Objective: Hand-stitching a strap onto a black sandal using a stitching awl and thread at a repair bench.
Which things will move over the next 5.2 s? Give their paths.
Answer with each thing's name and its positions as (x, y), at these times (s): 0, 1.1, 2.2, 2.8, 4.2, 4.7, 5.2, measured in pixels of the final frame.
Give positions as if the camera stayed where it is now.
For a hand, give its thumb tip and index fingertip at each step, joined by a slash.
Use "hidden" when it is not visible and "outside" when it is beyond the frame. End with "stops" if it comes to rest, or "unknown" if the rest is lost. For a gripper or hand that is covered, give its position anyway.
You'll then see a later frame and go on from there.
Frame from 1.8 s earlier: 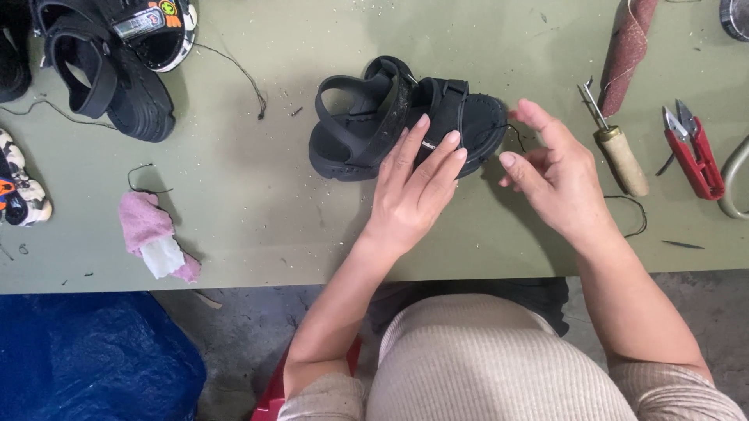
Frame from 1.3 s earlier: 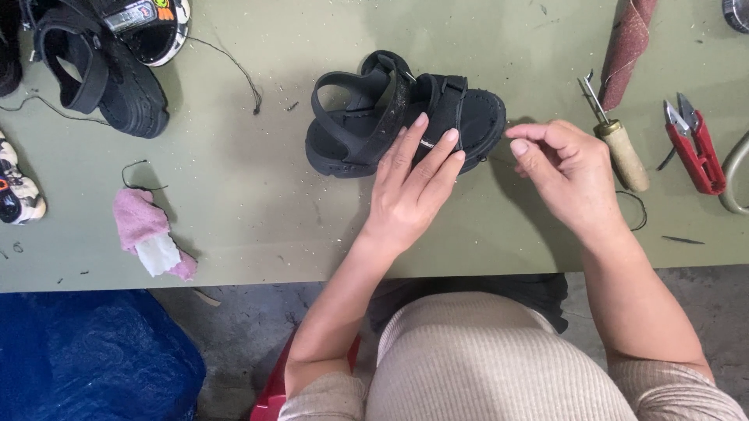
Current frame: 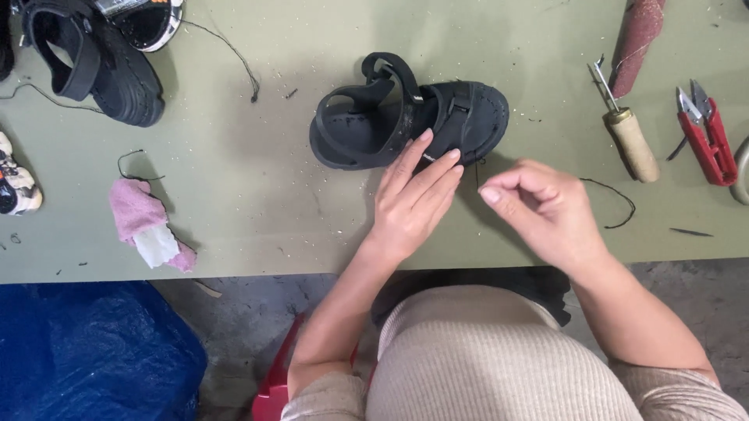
black stitching thread: (479, 185) (527, 147) (488, 133) (493, 121) (509, 117) stops
left hand: (459, 174)/(463, 166) (463, 163)/(465, 149) (465, 160)/(470, 141) (461, 159)/(470, 137) (454, 163)/(461, 139) (451, 157)/(459, 147) (451, 150)/(455, 157)
right hand: (481, 191)/(482, 194) (541, 146)/(541, 136) (491, 132)/(490, 132) (491, 120)/(494, 123) (510, 112)/(512, 119) (513, 117)/(520, 121) (513, 119)/(522, 125)

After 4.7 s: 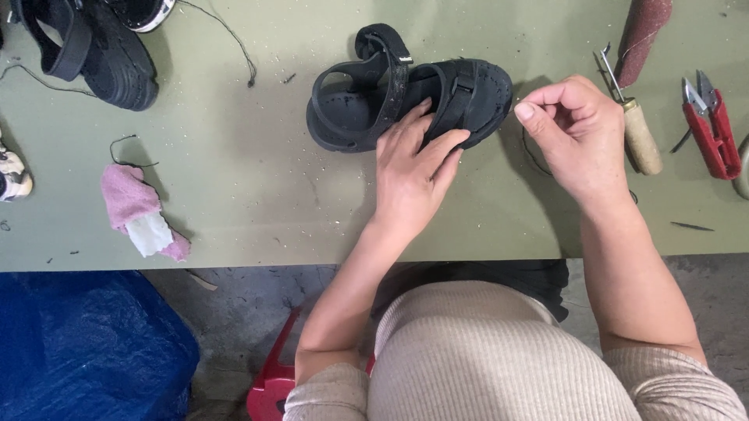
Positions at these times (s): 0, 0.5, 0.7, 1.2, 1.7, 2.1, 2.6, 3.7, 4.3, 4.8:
black strap sandal: (410, 101) (410, 99) (409, 99) (409, 98) (410, 93) (409, 85) (408, 72) (399, 67) (404, 67) (407, 67)
black stitching thread: (518, 105) (519, 106) (523, 103) (533, 102) (533, 120) (533, 120) (513, 88) (482, 114) (513, 114) (512, 109)
left hand: (455, 146)/(464, 134) (456, 137)/(460, 145) (454, 137)/(461, 143) (456, 139)/(461, 141) (461, 135)/(465, 121) (459, 139)/(465, 97) (471, 130)/(466, 60) stops
right hand: (519, 105)/(527, 109) (520, 107)/(528, 113) (523, 104)/(527, 109) (528, 107)/(537, 89) (510, 157)/(537, 154) (503, 144)/(506, 139) (510, 101)/(507, 94) (523, 100)/(521, 134) (535, 116)/(528, 129) (527, 116)/(529, 116)

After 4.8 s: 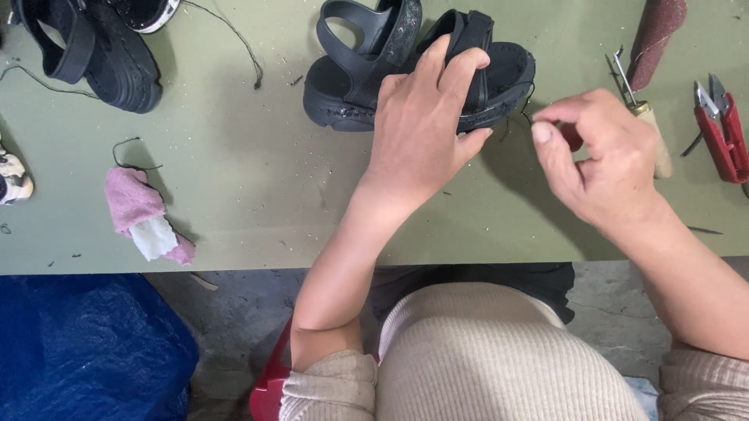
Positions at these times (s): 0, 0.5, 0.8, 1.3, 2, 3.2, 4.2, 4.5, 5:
black strap sandal: (418, 71) (416, 72) (416, 74) (412, 74) (416, 72) (416, 75) (416, 81) (416, 84) (418, 89)
black stitching thread: (527, 115) (518, 100) (499, 125) (523, 105) (517, 121) (510, 134) (490, 141) (496, 156) (490, 184)
left hand: (480, 134)/(478, 64) (478, 134)/(477, 66) (463, 135)/(475, 69) (474, 132)/(474, 72) (480, 137)/(477, 69) (478, 142)/(478, 78) (465, 150)/(475, 89) (461, 154)/(473, 101) (456, 162)/(473, 115)
right hand: (542, 122)/(543, 121) (516, 93)/(523, 97) (519, 109)/(526, 137) (542, 115)/(541, 137) (505, 144)/(539, 109) (516, 146)/(517, 151) (494, 138)/(502, 147) (494, 170)/(502, 181) (491, 241)/(503, 248)

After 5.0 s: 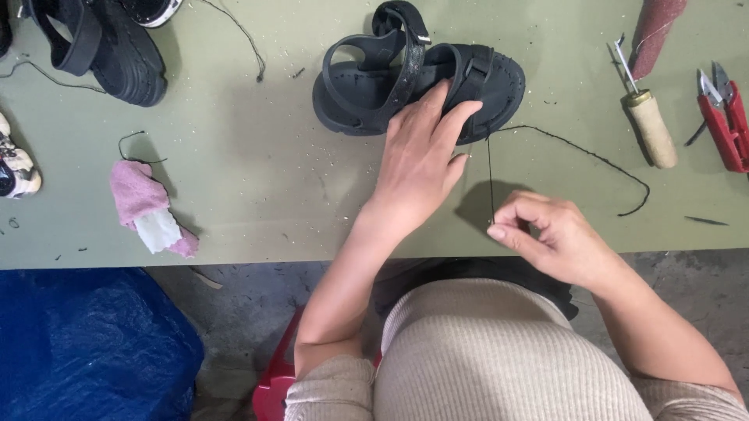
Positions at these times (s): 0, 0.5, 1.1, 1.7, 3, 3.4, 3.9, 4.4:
black strap sandal: (418, 82) (420, 86) (420, 90) (420, 90) (413, 74) (406, 63) stops
black stitching thread: (490, 175) (486, 180) (483, 166) (470, 161) (477, 150) (462, 150) (454, 151) (437, 159)
left hand: (456, 155)/(473, 106) (453, 154)/(469, 118) (492, 198)/(488, 174) (444, 193)/(455, 180) (450, 192)/(463, 185) (438, 189)/(453, 183) (429, 189)/(439, 184) (398, 205)/(404, 200)
right hand: (491, 232)/(503, 239) (489, 239)/(496, 243) (472, 242)/(473, 239) (489, 153)/(504, 138) (537, 69)/(536, 78) (535, 75)/(535, 80) (542, 70)/(543, 76) (536, 77)/(538, 81)

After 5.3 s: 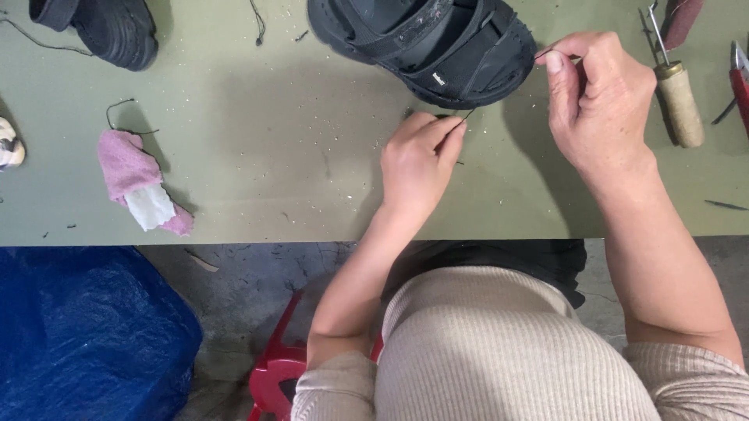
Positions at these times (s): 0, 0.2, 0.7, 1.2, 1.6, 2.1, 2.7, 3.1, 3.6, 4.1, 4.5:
black strap sandal: (424, 37) (426, 36) (429, 31) (433, 28) (434, 23) (432, 20) (431, 20) (430, 22) (422, 35) stops
black stitching thread: (468, 115) (465, 116) (470, 112) (481, 109) (515, 101) (535, 77) (491, 114) (477, 116) (463, 142) (456, 146) (450, 132)
left hand: (456, 124)/(460, 124) (450, 132)/(456, 124) (451, 131)/(464, 129) (466, 139)/(477, 132) (492, 110)/(497, 112) (477, 117)/(477, 132) (472, 134)/(475, 144) (460, 141)/(476, 137) (456, 155)/(475, 149) (450, 164)/(458, 149) (440, 139)/(448, 122)
right hand: (557, 50)/(556, 56) (558, 57)/(558, 64) (551, 58)/(554, 68) (557, 33)/(561, 44) (553, 18)/(556, 33) outside/(570, 15) (555, 10)/outside (574, 31)/(570, 19) (485, 141)/(459, 118) (469, 141)/(462, 135) (460, 138)/(455, 134)

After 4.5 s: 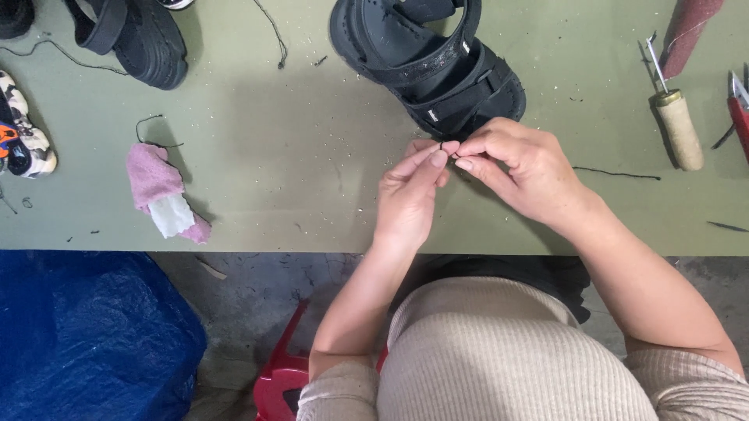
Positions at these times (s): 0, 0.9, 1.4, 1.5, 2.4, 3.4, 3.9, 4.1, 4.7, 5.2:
left hand: (442, 158)/(449, 142) (449, 154)/(456, 145) (452, 152)/(451, 155) (450, 153)/(450, 159) (449, 152)/(447, 160) (459, 164)/(450, 184) (431, 175)/(438, 170) (437, 182)/(445, 177) (448, 171)/(444, 159) (437, 155)/(445, 151)
right hand: (459, 158)/(455, 155) (467, 151)/(464, 150) (468, 151)/(468, 150) (466, 152)/(465, 151) (464, 147)/(466, 150) (462, 153)/(466, 152) (470, 145)/(471, 148) (468, 145)/(466, 153) (456, 157)/(452, 160) (459, 157)/(458, 161)

